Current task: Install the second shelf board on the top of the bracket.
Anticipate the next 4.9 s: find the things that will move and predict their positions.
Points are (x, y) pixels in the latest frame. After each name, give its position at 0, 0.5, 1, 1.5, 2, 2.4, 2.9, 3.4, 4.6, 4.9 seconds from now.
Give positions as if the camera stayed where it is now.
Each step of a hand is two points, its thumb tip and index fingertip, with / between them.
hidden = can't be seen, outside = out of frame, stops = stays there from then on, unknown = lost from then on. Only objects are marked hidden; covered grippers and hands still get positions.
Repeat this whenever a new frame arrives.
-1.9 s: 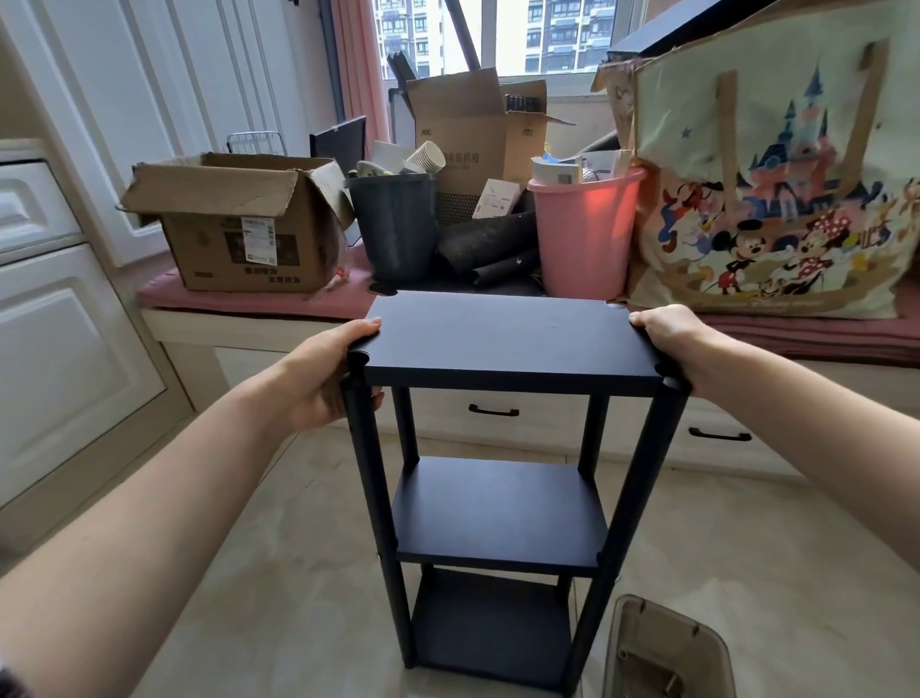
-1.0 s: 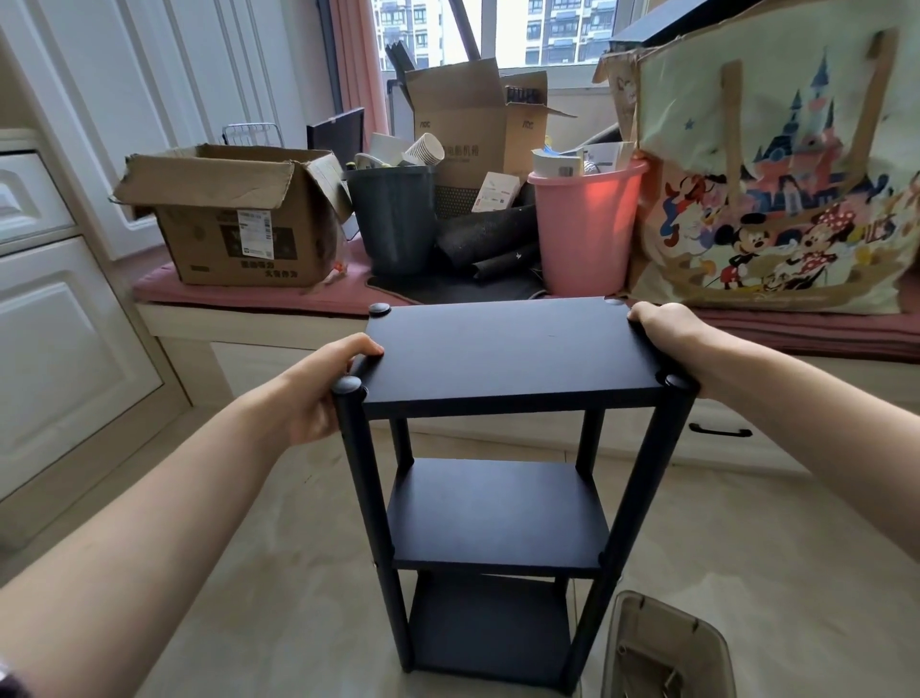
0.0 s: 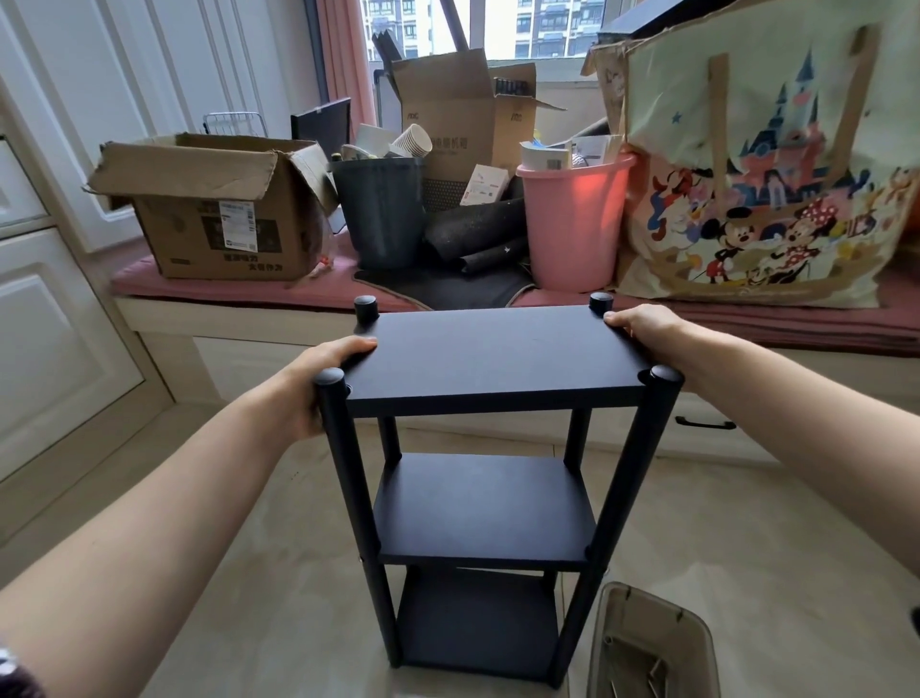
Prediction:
black shelf board: (492, 357) (491, 379) (490, 386) (488, 391) (484, 392) (492, 389) (493, 392) (482, 396) stops
left hand: (378, 344)/(387, 365) (383, 367)/(391, 386) (384, 372)/(388, 394) (386, 377)/(391, 399) (384, 378)/(397, 395) (388, 379)/(405, 388) (398, 385)/(413, 398) (383, 360)/(375, 403) (371, 394)/(354, 397) (381, 318)/(354, 384)
right hand: (606, 321)/(606, 338) (596, 341)/(591, 361) (594, 340)/(582, 366) (595, 351)/(585, 372) (597, 349)/(590, 379) (603, 347)/(595, 380) (588, 361)/(580, 379) (580, 362)/(570, 377) stops

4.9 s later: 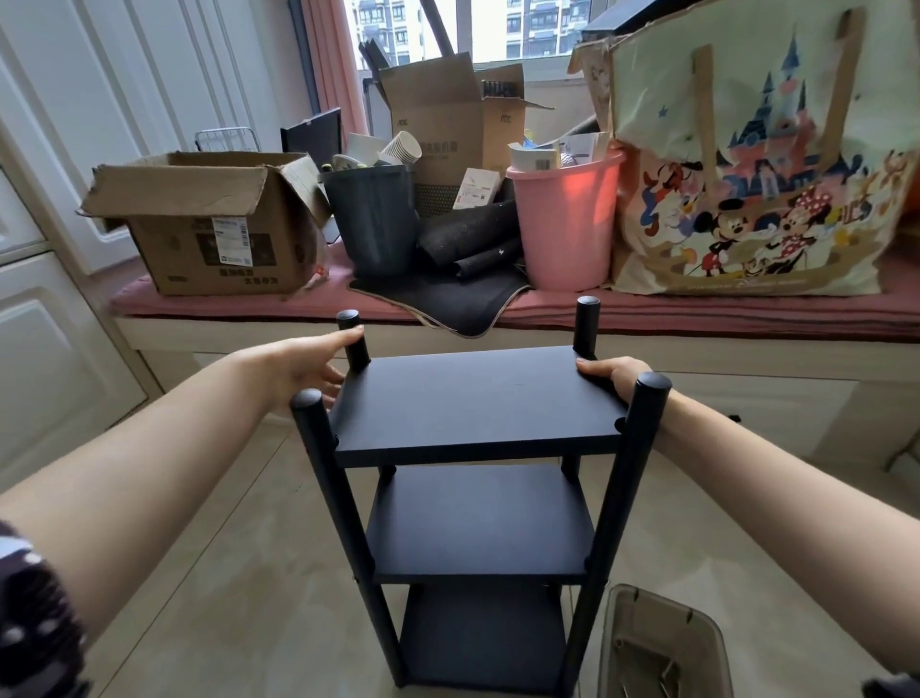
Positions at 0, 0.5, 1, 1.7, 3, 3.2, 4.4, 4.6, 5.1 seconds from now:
black shelf board: (476, 402) (479, 400) (477, 396) (469, 396) (460, 388) (464, 389) (460, 393) (461, 390) (454, 391)
black four-post rack frame: (480, 522) (480, 519) (480, 517) (470, 527) (462, 515) (461, 521) (470, 535) (475, 529) (466, 531)
left hand: (370, 330)/(347, 397) (378, 302)/(374, 361) (373, 293)/(372, 359) (391, 438)/(362, 391) (610, 533)/(548, 387) (598, 507)/(533, 392) (426, 399)/(441, 400) (434, 400)/(444, 392) (419, 400)/(437, 394)
right hand: (572, 367)/(567, 384) (573, 367)/(566, 379) (576, 366)/(568, 377) (570, 381)/(573, 387) (567, 384)/(553, 385) (569, 387)/(550, 392) (535, 421)/(519, 409) (556, 410)/(543, 446) (597, 360)/(574, 399)

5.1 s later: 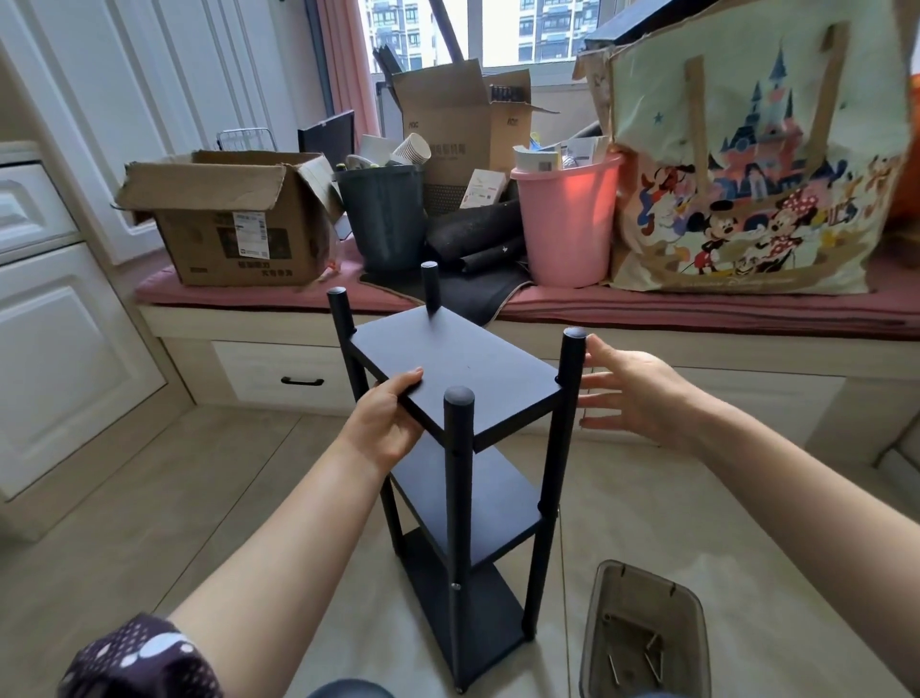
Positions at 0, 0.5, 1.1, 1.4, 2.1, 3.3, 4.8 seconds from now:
black shelf board: (454, 367) (440, 375) (444, 378) (430, 364) (426, 362) (431, 365) (449, 378)
black four-post rack frame: (463, 492) (451, 507) (448, 510) (446, 524) (442, 524) (446, 507) (477, 500)
left hand: (422, 373)/(439, 370) (395, 380)/(418, 383) (412, 305)/(416, 277) (527, 411)/(507, 373) (514, 462)/(474, 378) (476, 464)/(410, 394) (485, 462)/(445, 415)
right hand: (579, 336)/(560, 373) (540, 322)/(517, 382) (496, 377)/(487, 383) (496, 380)/(489, 382) (474, 390)/(464, 386) (462, 398)/(456, 391) (573, 475)/(566, 473)

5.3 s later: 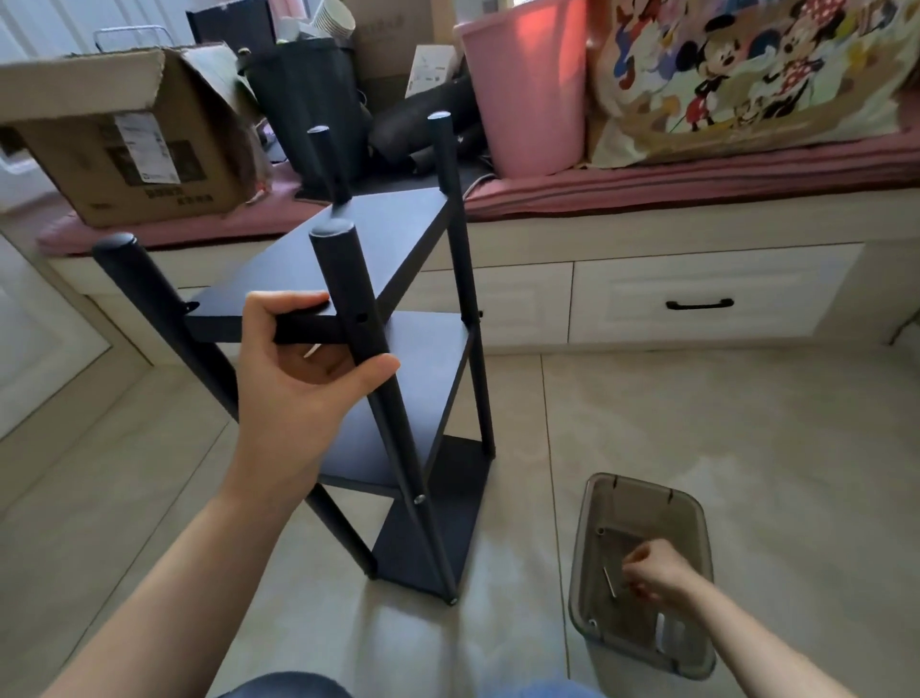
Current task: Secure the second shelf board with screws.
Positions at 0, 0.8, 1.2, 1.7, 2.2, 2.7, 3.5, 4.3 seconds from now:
black shelf board: (323, 259) (320, 269) (315, 247) (295, 238) (289, 241) (289, 240) (296, 246) (302, 254)
black four-post rack frame: (391, 403) (383, 404) (369, 416) (350, 418) (334, 430) (338, 437) (346, 446) (260, 412)
silver screw: (609, 581) (600, 564) (559, 481) (76, 304) (66, 290) (124, 289) hidden (60, 274)
left hand: (396, 353)/(323, 295) (399, 353)/(327, 297) (397, 363)/(331, 307) (397, 360)/(326, 304) (394, 361)/(327, 303) (396, 358)/(330, 305) (278, 286)/(297, 299) (349, 282)/(350, 281)
right hand: (631, 577)/(630, 578) (608, 578)/(621, 577) (589, 481)/(597, 485) (391, 365)/(398, 364) (384, 343)/(389, 344) (359, 329)/(369, 321) (345, 325)/(317, 271) (395, 342)/(368, 241)

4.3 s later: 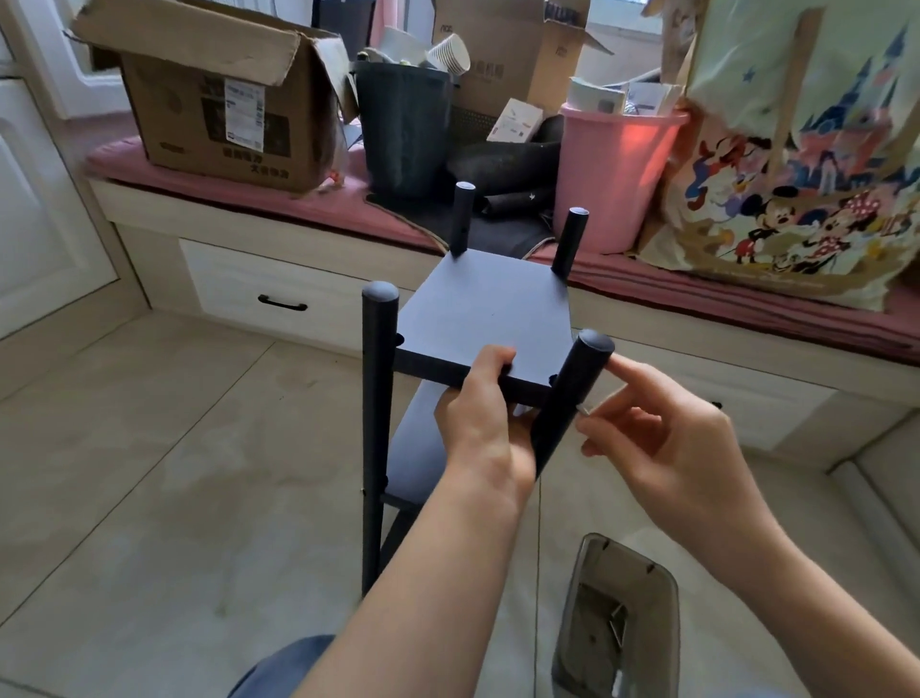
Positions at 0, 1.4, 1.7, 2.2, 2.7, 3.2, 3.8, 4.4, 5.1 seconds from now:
black shelf board: (486, 317) (495, 312) (511, 308) (508, 300) (501, 301) (495, 299) (495, 297) (483, 301) (476, 296)
black four-post rack frame: (431, 446) (482, 482) (483, 462) (493, 469) (486, 476) (481, 474) (478, 471) (477, 457) (475, 437)
silver screw: (581, 410) (558, 415) (559, 419) (558, 413) (546, 407) hidden hidden (511, 398) hidden
left hand: (523, 354)/(520, 351) (506, 350)/(506, 358) (518, 354)/(486, 363) (587, 419)/(569, 361) (575, 405)/(554, 353) (568, 402)/(549, 343) (566, 396)/(552, 336) (541, 404)/(447, 293) (532, 406)/(466, 333)
right hand: (578, 426)/(589, 346) (548, 401)/(542, 345) (553, 398)/(547, 344) (611, 330)/(570, 333) (526, 340)/(501, 341) (521, 338)/(503, 333) (521, 339)/(499, 332) (508, 330)/(505, 334) (562, 296)/(555, 308)

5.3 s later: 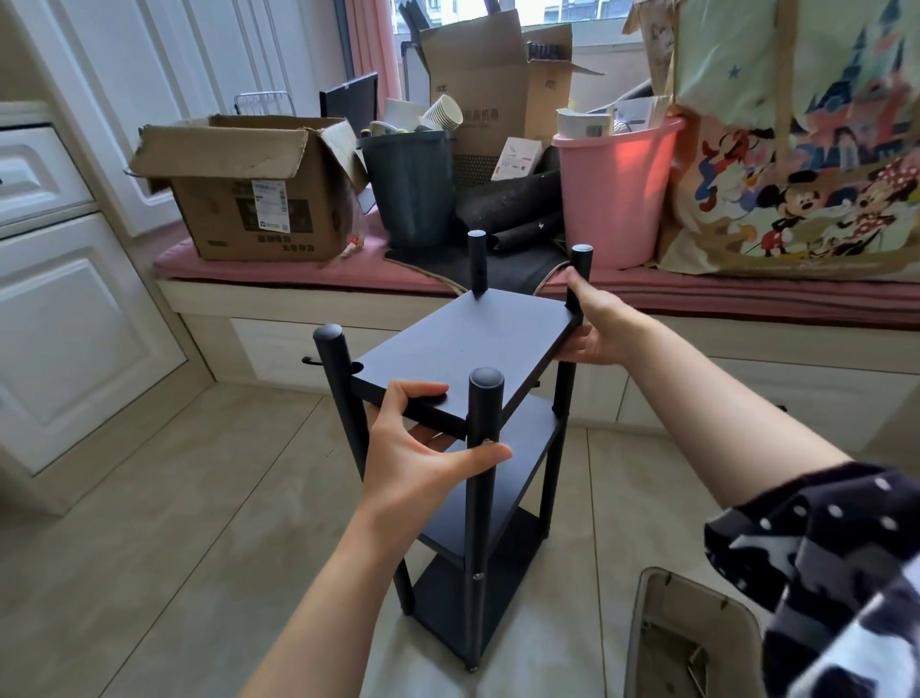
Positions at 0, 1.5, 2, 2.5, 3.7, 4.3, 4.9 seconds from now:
black shelf board: (469, 350) (469, 340) (472, 338) (473, 339) (481, 336) (483, 336) (489, 338)
black four-post rack frame: (483, 482) (467, 498) (471, 496) (473, 499) (486, 494) stops
left hand: (519, 458)/(453, 393) (512, 453)/(477, 386) (500, 428)/(496, 384) (505, 434)/(504, 395) (509, 427)/(505, 385) (517, 424)/(513, 386) (532, 430)/(522, 381)
right hand: (561, 269)/(555, 315) (487, 370)/(471, 367) (489, 371)/(478, 366) (492, 373)/(479, 365) (504, 366)/(496, 364) (503, 363)/(490, 363) (515, 365)/(504, 361)

